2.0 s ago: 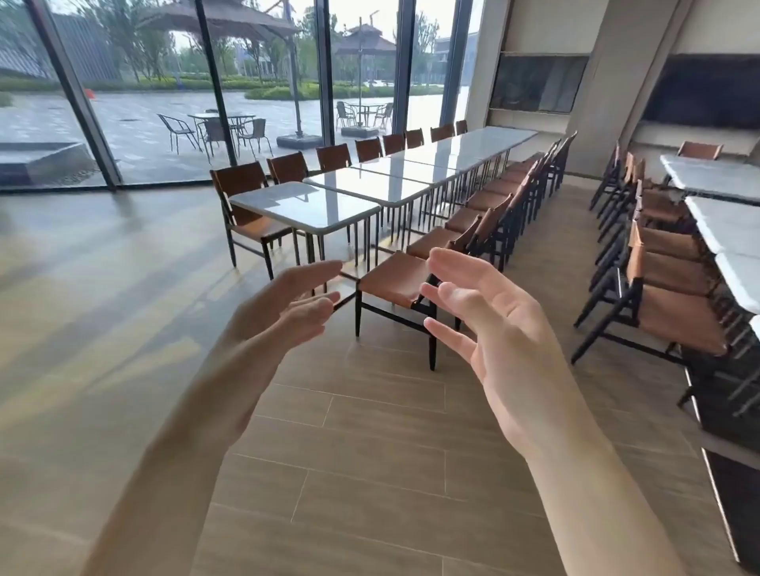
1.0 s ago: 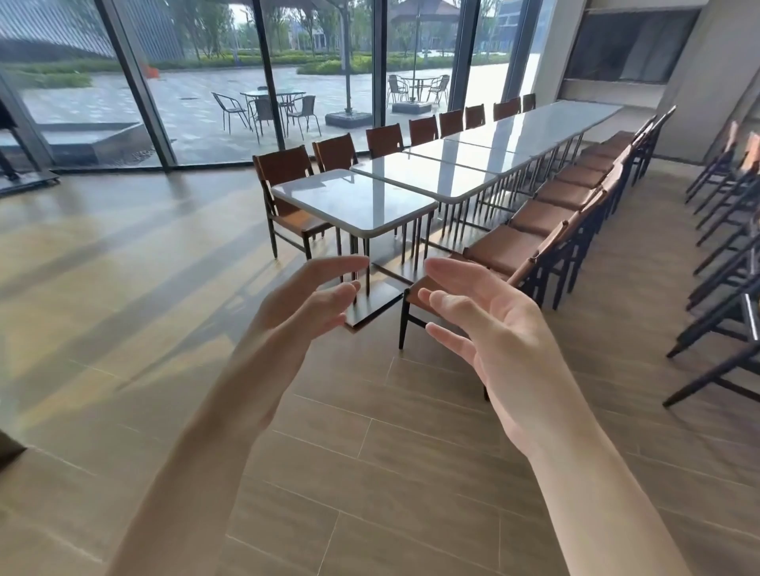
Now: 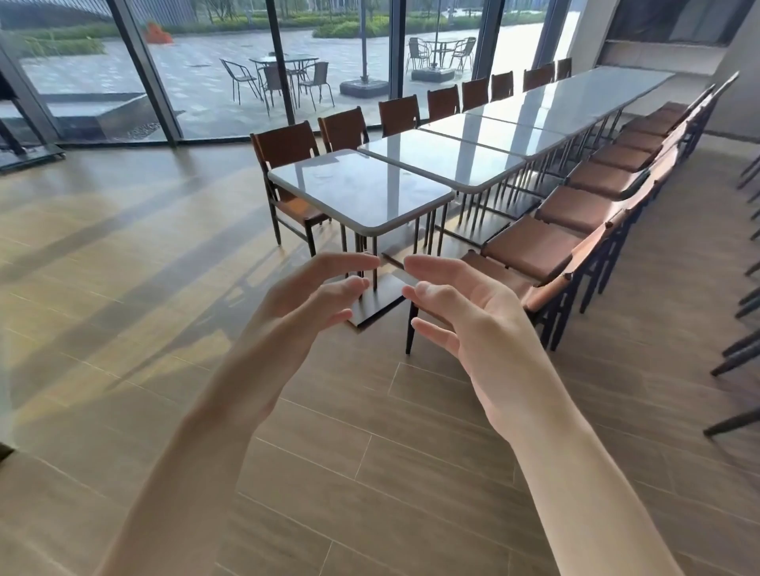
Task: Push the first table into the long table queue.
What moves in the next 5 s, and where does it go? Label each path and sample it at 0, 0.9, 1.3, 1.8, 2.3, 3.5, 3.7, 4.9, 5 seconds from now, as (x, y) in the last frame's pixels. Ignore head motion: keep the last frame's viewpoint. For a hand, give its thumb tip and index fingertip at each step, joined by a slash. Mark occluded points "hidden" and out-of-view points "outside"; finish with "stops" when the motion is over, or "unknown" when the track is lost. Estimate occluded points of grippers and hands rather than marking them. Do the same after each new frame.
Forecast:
left hand: (361, 282)/(389, 261) (65, 199)/(111, 193) (98, 178)/(133, 178) (220, 126)/(234, 128) (286, 114)/(300, 117) (294, 92)/(305, 97) (313, 96)/(320, 101) (385, 193)/(382, 194) (381, 200)/(378, 198)
right hand: (418, 283)/(403, 259) (171, 202)/(162, 188) (184, 181)/(173, 169) (250, 122)/(248, 118) (312, 118)/(304, 112) (307, 97)/(302, 93) (321, 100)/(317, 97) (400, 190)/(404, 189) (402, 197)/(406, 197)

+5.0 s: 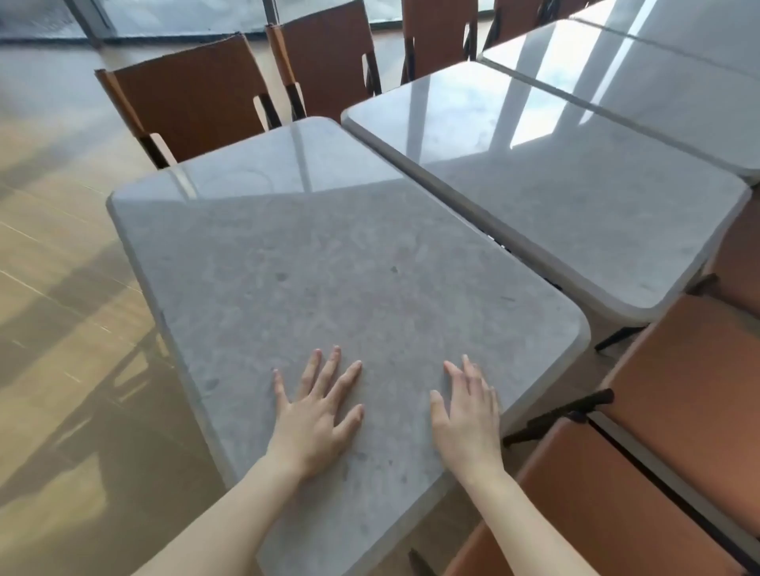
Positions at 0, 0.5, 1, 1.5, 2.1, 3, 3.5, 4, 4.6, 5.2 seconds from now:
grey marble-top table: (338, 285) (342, 299) (343, 298) (343, 297) (342, 300) (345, 290) (344, 283) (342, 277) (340, 271) (341, 265)
left hand: (362, 407)/(358, 360) (356, 421)/(354, 370) (357, 481)/(344, 408) (349, 498)/(338, 440) (365, 539)/(355, 460) (365, 507)/(356, 442) (367, 504)/(358, 437) (371, 497)/(360, 432) (384, 484)/(371, 420) (384, 482)/(371, 418)
right hand: (434, 388)/(447, 363) (421, 410)/(449, 373) (422, 424)/(454, 384) (436, 440)/(453, 406) (409, 437)/(457, 413) (431, 432)/(492, 431) (438, 423)/(509, 437) (433, 418)/(512, 433) (443, 403)/(518, 417) (444, 401)/(519, 417)

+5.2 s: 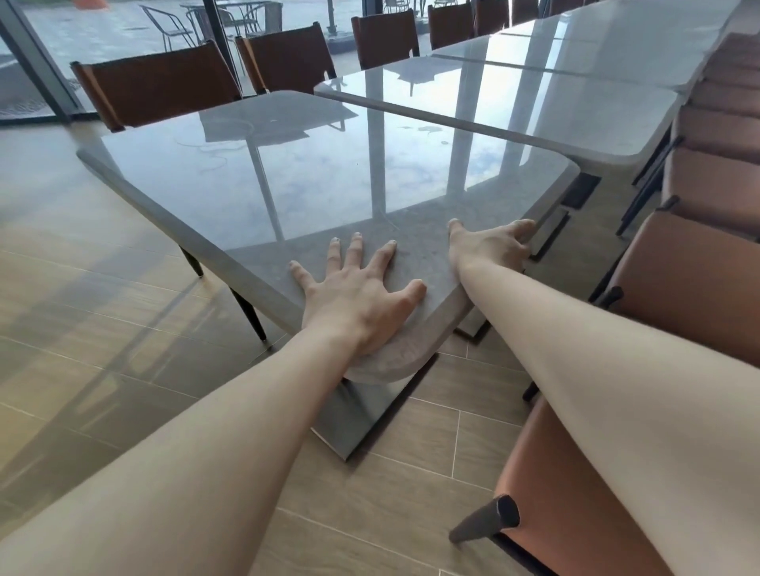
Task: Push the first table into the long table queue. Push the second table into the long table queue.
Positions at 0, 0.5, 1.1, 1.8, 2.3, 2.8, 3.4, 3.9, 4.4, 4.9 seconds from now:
grey marble-top table: (332, 184) (334, 182) (341, 196) (341, 196) (341, 196) (341, 196) (341, 196) (341, 196) (341, 196) (311, 176)
left hand: (421, 275)/(393, 234) (420, 279)/(393, 236) (337, 230)/(327, 197) unknown
right hand: (465, 217)/(544, 220) (437, 214)/(427, 223) (365, 222)/(402, 216) unknown

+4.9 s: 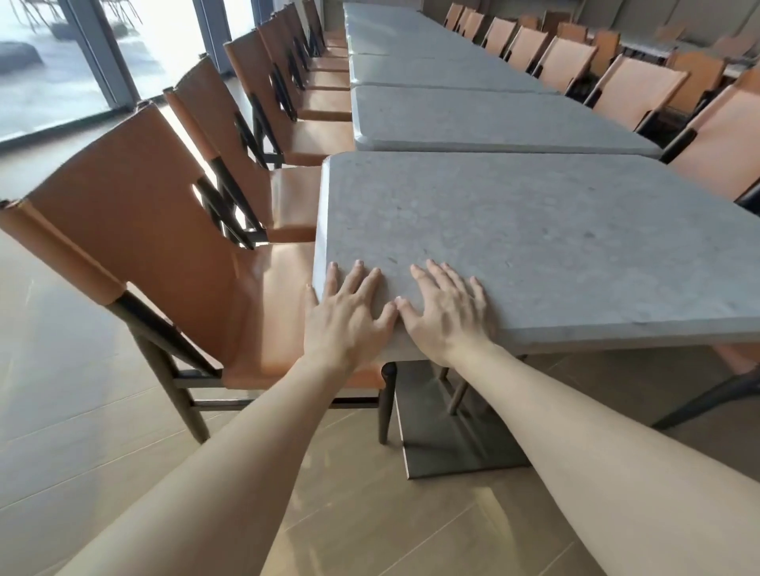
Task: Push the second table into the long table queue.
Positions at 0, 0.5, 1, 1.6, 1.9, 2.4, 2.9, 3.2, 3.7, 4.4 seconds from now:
grey marble-top table: (534, 235) (527, 237) (527, 236) (562, 216) stops
left hand: (393, 297)/(376, 264) (389, 293)/(373, 262) (387, 295)/(372, 263) (397, 252)/(388, 272) outside/(456, 15) unknown
right hand: (401, 295)/(415, 263) (397, 293)/(413, 259) (398, 294)/(413, 261) (419, 261)/(431, 258) outside/(521, 4) unknown

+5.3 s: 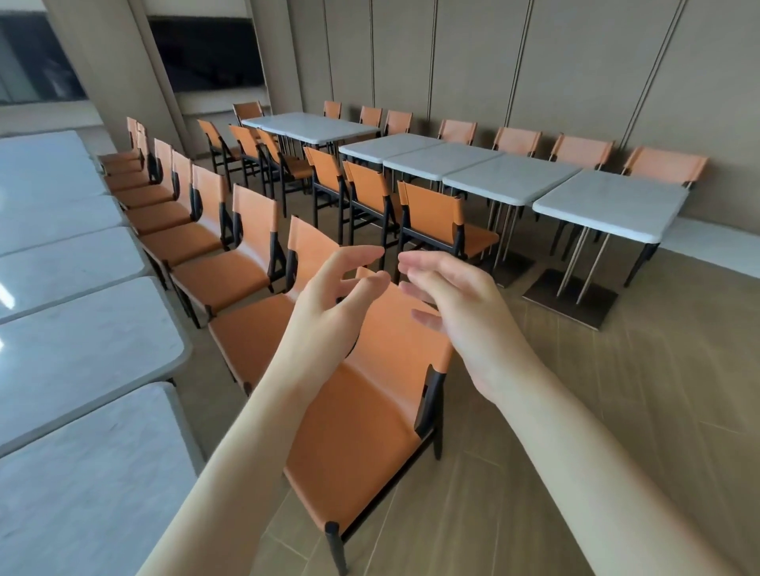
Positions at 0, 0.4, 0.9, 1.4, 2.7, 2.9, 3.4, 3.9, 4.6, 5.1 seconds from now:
grey marble-top table: (71, 354) (71, 354) (71, 354) (71, 354) (71, 354) (71, 354) (71, 354) (71, 354) (71, 354) (46, 367)
left hand: (381, 271)/(391, 244) (443, 209)/(433, 193) (431, 193)/(418, 188) (406, 167)/(399, 162) (391, 146)/(385, 146) (369, 144)/(362, 145) (307, 149)/(304, 149) (228, 175)/(223, 177) (187, 289)/(158, 295) (180, 326)/(132, 327)
right hand: (414, 264)/(396, 251) (458, 211)/(442, 202) (449, 197)/(436, 189) (421, 161)/(412, 156) (396, 138)/(393, 135) (373, 137)/(371, 134) (305, 141)/(302, 140) (222, 164)/(216, 166) (174, 267)/(153, 270) (176, 309)/(130, 315)

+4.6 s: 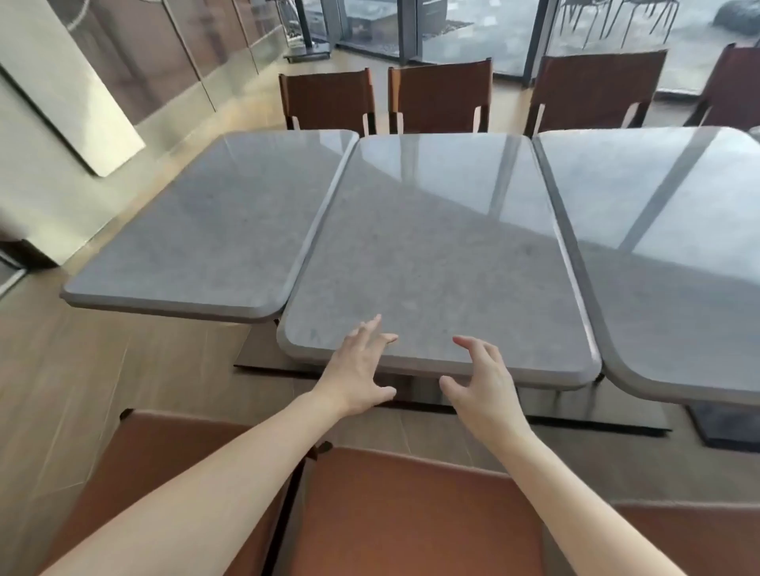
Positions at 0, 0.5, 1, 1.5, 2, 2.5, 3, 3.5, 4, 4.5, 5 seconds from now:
grey marble-top table: (439, 243) (448, 250) (453, 246) (456, 246) (461, 246) (459, 240) (460, 234) (460, 230) stops
left hand: (394, 389)/(395, 335) (390, 375)/(397, 308) (395, 374)/(397, 310) (394, 370)/(398, 310) (396, 365)/(400, 305) (398, 356)/(401, 299) (400, 349)/(403, 292) (401, 343)/(403, 287) (400, 336)/(402, 281) (402, 330)/(401, 281) (392, 298)/(395, 280)
right hand: (445, 379)/(452, 336) (417, 377)/(446, 316) (410, 371)/(447, 311) (411, 372)/(445, 310) (413, 364)/(447, 307) (414, 355)/(448, 302) (415, 348)/(447, 295) (415, 341)/(446, 289) (415, 335)/(445, 283) stops

